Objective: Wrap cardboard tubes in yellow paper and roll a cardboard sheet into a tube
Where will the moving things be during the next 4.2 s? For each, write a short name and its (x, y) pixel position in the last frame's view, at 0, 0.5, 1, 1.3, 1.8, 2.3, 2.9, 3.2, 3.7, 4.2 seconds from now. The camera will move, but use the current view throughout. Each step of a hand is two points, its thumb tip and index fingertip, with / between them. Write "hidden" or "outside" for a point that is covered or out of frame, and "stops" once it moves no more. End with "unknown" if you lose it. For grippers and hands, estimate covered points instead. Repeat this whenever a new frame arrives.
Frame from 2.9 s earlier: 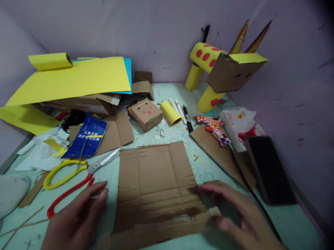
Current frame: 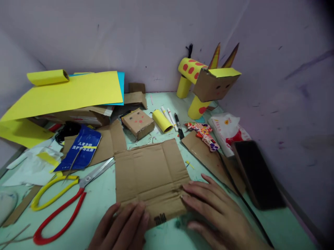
brown cardboard sheet with white shipping label: (151, 182) (152, 179) (152, 179) (151, 175) (150, 179) (150, 179) (148, 182) (152, 181) (146, 198) (152, 199)
right hand: (194, 224)/(183, 201) (184, 205)/(176, 178) (180, 198)/(175, 178) (183, 197)/(174, 177) (169, 204)/(157, 189) (167, 208)/(155, 188) (164, 201)/(159, 180) (147, 158)/(148, 152) (172, 220)/(169, 201) unknown

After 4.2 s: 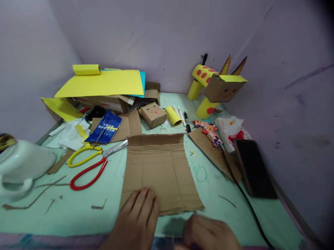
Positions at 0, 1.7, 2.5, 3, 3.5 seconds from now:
brown cardboard sheet with white shipping label: (159, 174) (156, 168) (159, 172) (159, 173) (156, 163)
left hand: (148, 215)/(158, 200) (144, 196)/(151, 200) (140, 201)/(153, 194) (137, 199)/(146, 193) (144, 171)/(139, 177)

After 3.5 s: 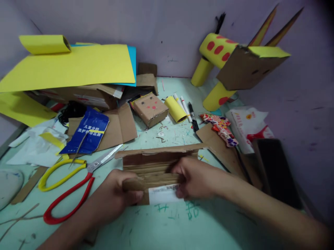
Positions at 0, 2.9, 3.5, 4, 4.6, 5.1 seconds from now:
brown cardboard sheet with white shipping label: (159, 177) (161, 187) (165, 193) (165, 194) (165, 177) (164, 173)
left hand: (144, 192)/(137, 201) (126, 237)/(158, 214) (135, 228)/(153, 217) unknown
right hand: (182, 196)/(181, 194) (195, 220)/(175, 214) (197, 210)/(186, 210) (192, 207)/(184, 213) (193, 180)/(191, 169) (190, 172)/(187, 158)

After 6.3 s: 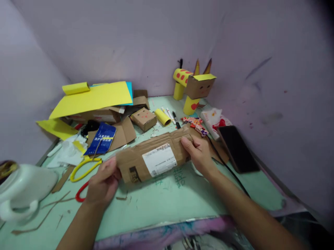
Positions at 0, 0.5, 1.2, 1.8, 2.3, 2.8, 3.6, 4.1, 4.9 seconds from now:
brown cardboard sheet with white shipping label: (154, 158) (150, 169) (143, 157) (144, 151) (145, 150) (146, 149) (146, 149) (146, 150) (151, 164)
left hand: (118, 159)/(124, 156) (131, 173)/(132, 165) (137, 165)/(138, 164) (144, 166)/(141, 159) (146, 166)/(144, 163) (146, 164)/(146, 168) (146, 165)/(147, 170) (146, 166)/(148, 173) (99, 151)/(108, 150)
right hand: (181, 136)/(183, 144) (107, 149)/(113, 143) (185, 153)/(181, 172) (171, 146)/(166, 142) (173, 145)/(167, 138) (173, 144)/(168, 136) (173, 145)/(168, 136) (174, 145)/(168, 137) (179, 167)/(177, 168)

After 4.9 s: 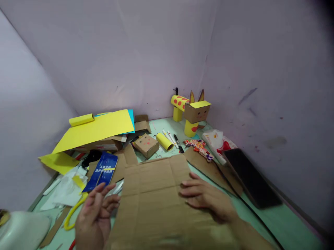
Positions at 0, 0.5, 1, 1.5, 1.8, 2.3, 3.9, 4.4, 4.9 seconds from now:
brown cardboard sheet with white shipping label: (157, 205) (164, 217) (163, 216) (161, 207) (161, 205) (159, 203) (182, 187) (169, 210) (169, 212)
left hand: (100, 191)/(109, 186) outside/(136, 238) outside (126, 197)/(124, 183) (131, 186)/(127, 184) (152, 216)/(152, 189) (110, 178)/(91, 164) outside/(175, 249) outside
right hand: (188, 209)/(186, 210) (229, 229)/(208, 208) outside (201, 233)/(190, 231) (200, 187)/(187, 188) (163, 223)/(154, 199) (214, 215)/(197, 183) outside/(169, 232) outside

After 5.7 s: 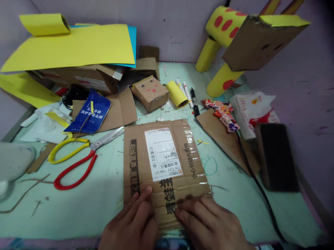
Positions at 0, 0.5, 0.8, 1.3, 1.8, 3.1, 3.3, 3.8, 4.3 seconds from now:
brown cardboard sheet with white shipping label: (163, 170) (163, 166) (163, 172) (163, 170) (161, 165) (169, 169) (171, 170) (170, 167) (168, 161)
left hand: (146, 219)/(152, 225) (149, 212)/(152, 220) (144, 220)/(150, 217) (140, 225)/(142, 213) (136, 204)/(133, 209) (150, 223)/(164, 196) (153, 226)/(169, 199) (156, 205)/(166, 196) (155, 194)/(157, 198)
right hand: (188, 218)/(175, 212) (179, 204)/(175, 209) (192, 216)/(187, 211) (202, 223)/(191, 215) (194, 198)/(192, 204) (194, 198)/(170, 182) (195, 197)/(176, 186) (185, 199)/(176, 191) (183, 195)/(180, 196)

